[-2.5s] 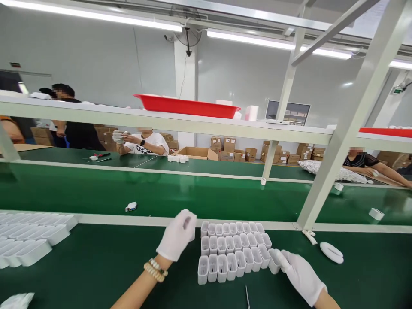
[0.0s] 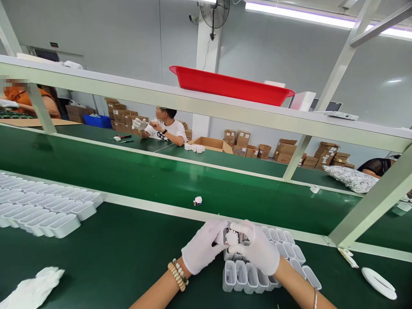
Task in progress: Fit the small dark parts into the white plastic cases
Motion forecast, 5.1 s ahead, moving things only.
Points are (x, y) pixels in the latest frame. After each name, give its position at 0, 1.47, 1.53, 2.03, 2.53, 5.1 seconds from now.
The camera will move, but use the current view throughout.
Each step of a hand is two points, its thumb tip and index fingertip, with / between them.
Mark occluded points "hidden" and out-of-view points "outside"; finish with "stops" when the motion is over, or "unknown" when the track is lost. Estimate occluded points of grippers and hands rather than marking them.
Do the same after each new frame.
white plastic case: (225, 237) (331, 291) (351, 300) outside (291, 220) outside
small dark and white part: (232, 238) (299, 274) (303, 276) (291, 276) hidden hidden
small dark and white part: (198, 201) (198, 201) (198, 201) (198, 201) (198, 201) (236, 234)
left hand: (224, 243)/(228, 225) (257, 269)/(251, 238) (261, 272)/(253, 240) (253, 270)/(244, 236) (224, 228)/(227, 216) (224, 241)/(228, 224)

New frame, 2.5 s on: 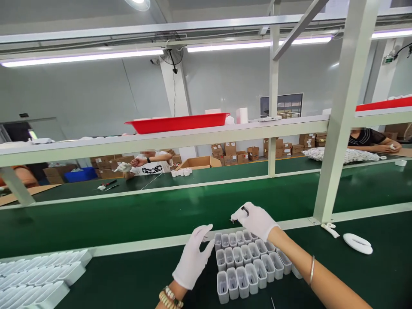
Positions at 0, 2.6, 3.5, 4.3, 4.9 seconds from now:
white plastic case: (244, 214) (289, 209) stops
white plastic case: (218, 240) (215, 247) (213, 250) stops
small dark and white part: (234, 219) (212, 244) (210, 247) stops
left hand: (210, 241)/(212, 228) (214, 253)/(214, 236) (215, 255)/(216, 241) stops
right hand: (240, 212)/(242, 215) (229, 252)/(226, 251) (228, 254)/(226, 252) (222, 255)/(221, 251) (216, 248)/(219, 254)

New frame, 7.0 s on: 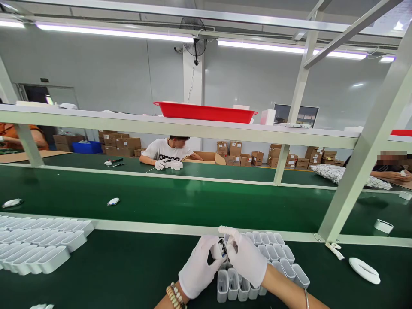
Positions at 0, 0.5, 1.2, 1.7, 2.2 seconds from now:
white plastic case: (218, 250) (219, 250) (218, 248) (209, 241) (210, 243)
small dark and white part: (223, 247) (223, 247) (221, 246) (209, 239) (210, 242)
left hand: (218, 253)/(221, 242) (218, 254)/(221, 242) (216, 250)/(219, 238) (209, 242)/(209, 230) (210, 246)/(211, 228)
right hand: (232, 244)/(221, 229) (232, 244)/(221, 231) (233, 243)/(222, 230) (236, 238)/(226, 221) (231, 243)/(221, 225)

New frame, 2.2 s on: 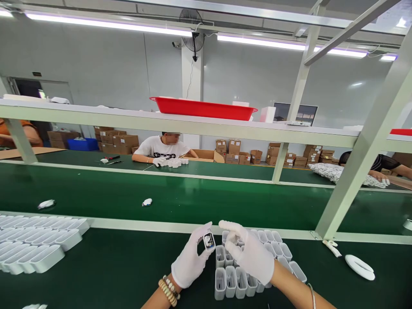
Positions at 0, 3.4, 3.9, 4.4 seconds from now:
white plastic case: (208, 241) (223, 252) (244, 233) (259, 219)
white plastic case: (220, 283) (220, 283) (220, 281) (212, 275)
small dark and white part: (209, 240) (223, 250) hidden hidden
small dark and white part: (147, 202) (147, 202) (147, 202) (216, 209)
left hand: (208, 244)/(209, 226) (217, 262)/(222, 243) (217, 296)/(223, 290) (211, 289)/(213, 278)
right hand: (229, 242)/(219, 224) (223, 259)/(219, 258) (237, 207)/(238, 207) (209, 198)/(211, 199)

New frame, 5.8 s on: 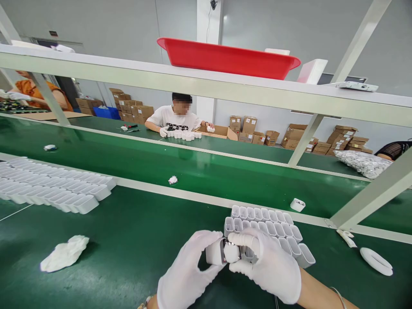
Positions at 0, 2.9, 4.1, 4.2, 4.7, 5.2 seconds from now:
white plastic case: (216, 251) (303, 208) stops
white plastic case: hidden (217, 231) (217, 239) (217, 238) (217, 243) (220, 247)
small dark and white part: (173, 179) hidden (228, 240) (229, 239) (228, 243) (226, 246)
left hand: (215, 256)/(221, 237) (217, 238)/(216, 218) (218, 245)/(220, 227) (218, 244)/(220, 227) (218, 248)/(223, 232) (220, 253)/(223, 235)

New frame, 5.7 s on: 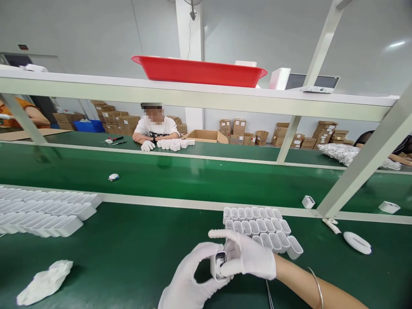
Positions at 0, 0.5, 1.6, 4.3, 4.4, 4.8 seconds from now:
white plastic case: (219, 264) (223, 265) (234, 230) (291, 196) stops
small dark and white part: (220, 261) (220, 262) (202, 224) hidden hidden hidden
left hand: (223, 274)/(221, 252) (220, 274)/(220, 250) (207, 228)/(195, 209) unknown
right hand: (221, 279)/(210, 235) (220, 278)/(209, 242) (247, 249)/(227, 206) (293, 231)/(283, 217) (294, 232)/(281, 216) (296, 232)/(278, 213)

